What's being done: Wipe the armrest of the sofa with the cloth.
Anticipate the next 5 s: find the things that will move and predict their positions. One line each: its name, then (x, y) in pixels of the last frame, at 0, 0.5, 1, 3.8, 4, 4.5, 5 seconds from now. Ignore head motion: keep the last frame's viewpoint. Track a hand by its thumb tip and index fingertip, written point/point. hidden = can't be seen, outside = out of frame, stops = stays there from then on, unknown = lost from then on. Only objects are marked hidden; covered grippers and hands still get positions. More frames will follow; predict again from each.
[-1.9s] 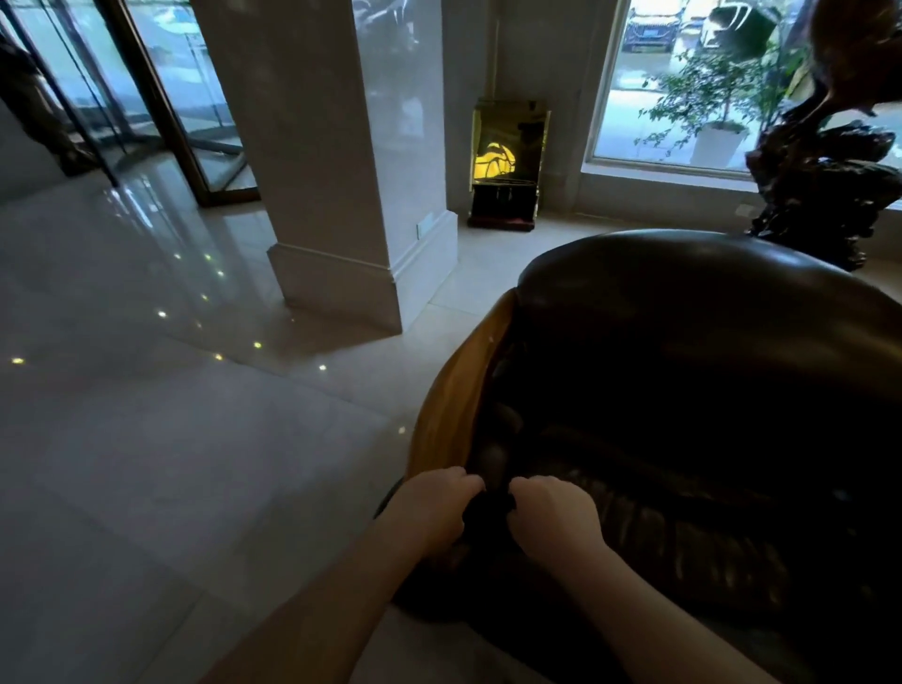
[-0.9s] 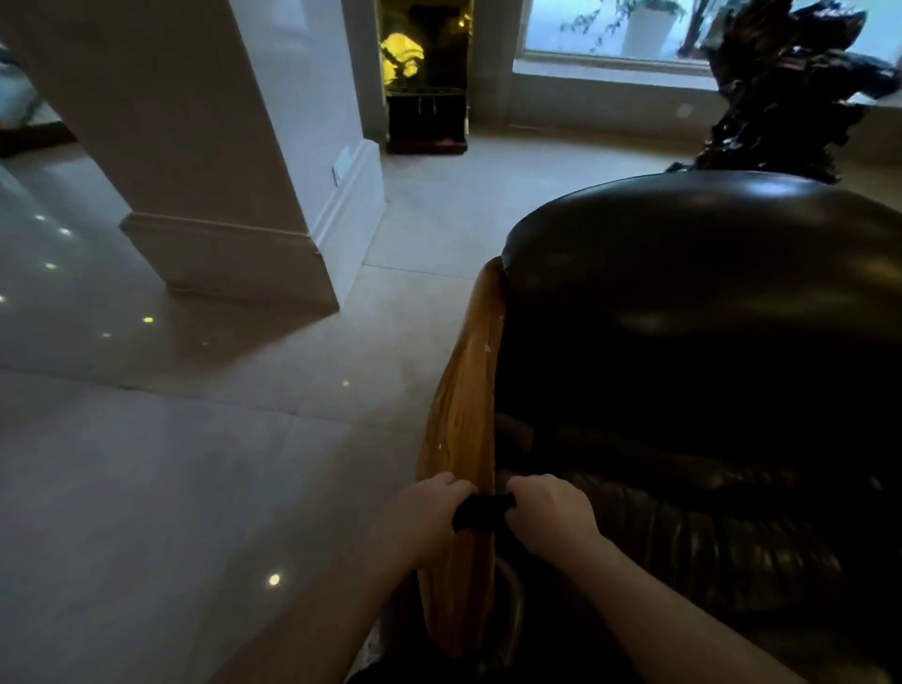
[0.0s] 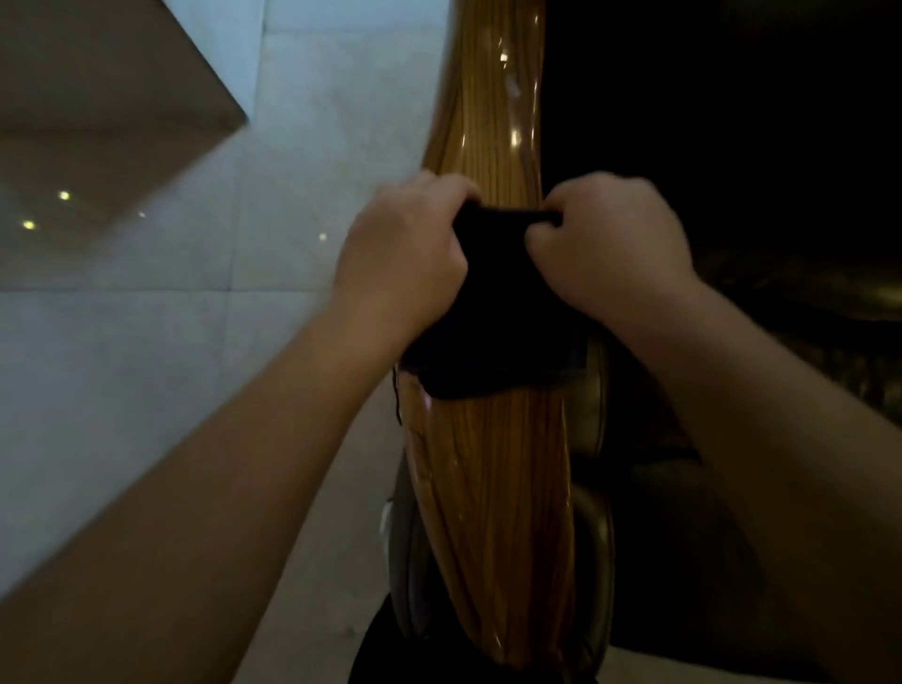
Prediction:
dark folded cloth: (496, 303) (498, 267) (496, 252) (498, 114) (495, 154) (500, 289) (495, 350)
left hand: (442, 217)/(473, 184) (475, 207)/(458, 169) (488, 221)/(445, 162) (492, 70)/(449, 24) (491, 121)/(444, 69) (486, 278)/(440, 223) (495, 310)/(434, 224)
right hand: (531, 218)/(537, 234) (528, 204)/(551, 164) (513, 222)/(551, 177) (511, 76)/(558, 30) (508, 122)/(549, 82) (510, 276)/(550, 223) (509, 310)/(552, 243)

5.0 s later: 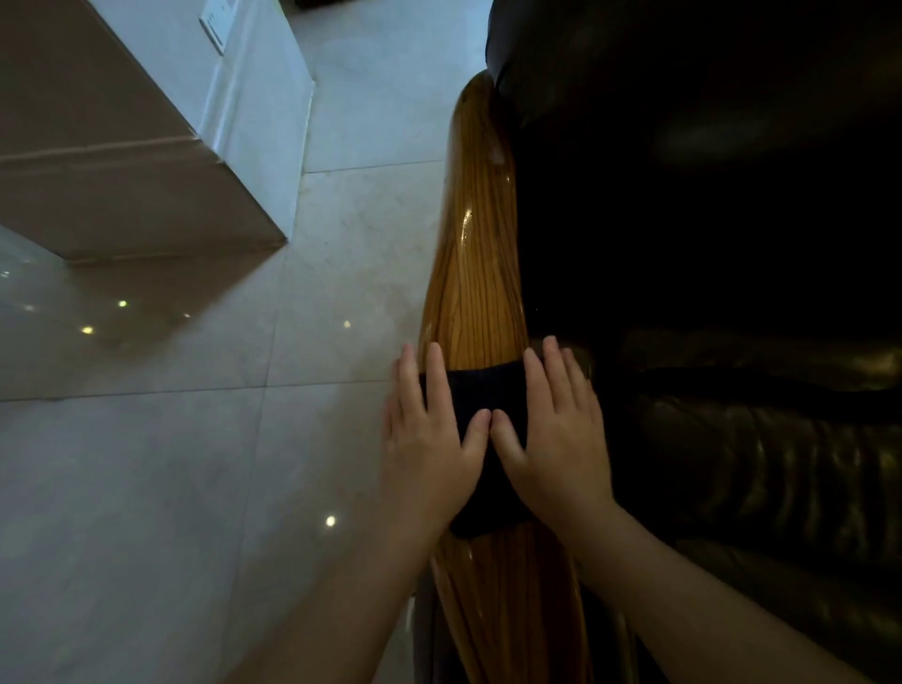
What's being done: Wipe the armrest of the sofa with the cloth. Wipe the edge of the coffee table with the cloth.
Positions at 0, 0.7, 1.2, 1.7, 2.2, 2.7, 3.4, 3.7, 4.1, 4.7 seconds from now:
dark folded cloth: (490, 444) (510, 493) outside hidden hidden hidden hidden hidden hidden hidden
left hand: (488, 411)/(436, 346) (481, 468)/(470, 449) (863, 549)/(840, 481) unknown
right hand: (500, 410)/(531, 353) (536, 446)/(538, 441) unknown

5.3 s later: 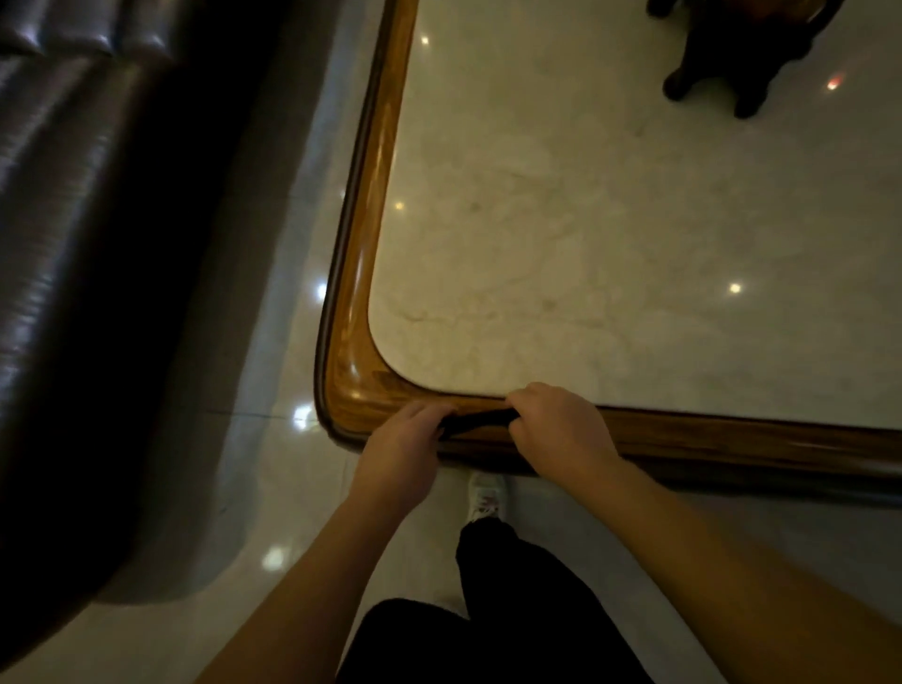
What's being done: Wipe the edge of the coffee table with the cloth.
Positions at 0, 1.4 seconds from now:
dark folded cloth: (476, 422) (467, 332)
left hand: (438, 430)/(454, 402) (434, 293)/(428, 284)
right hand: (518, 411)/(512, 411) (505, 298)/(503, 292)

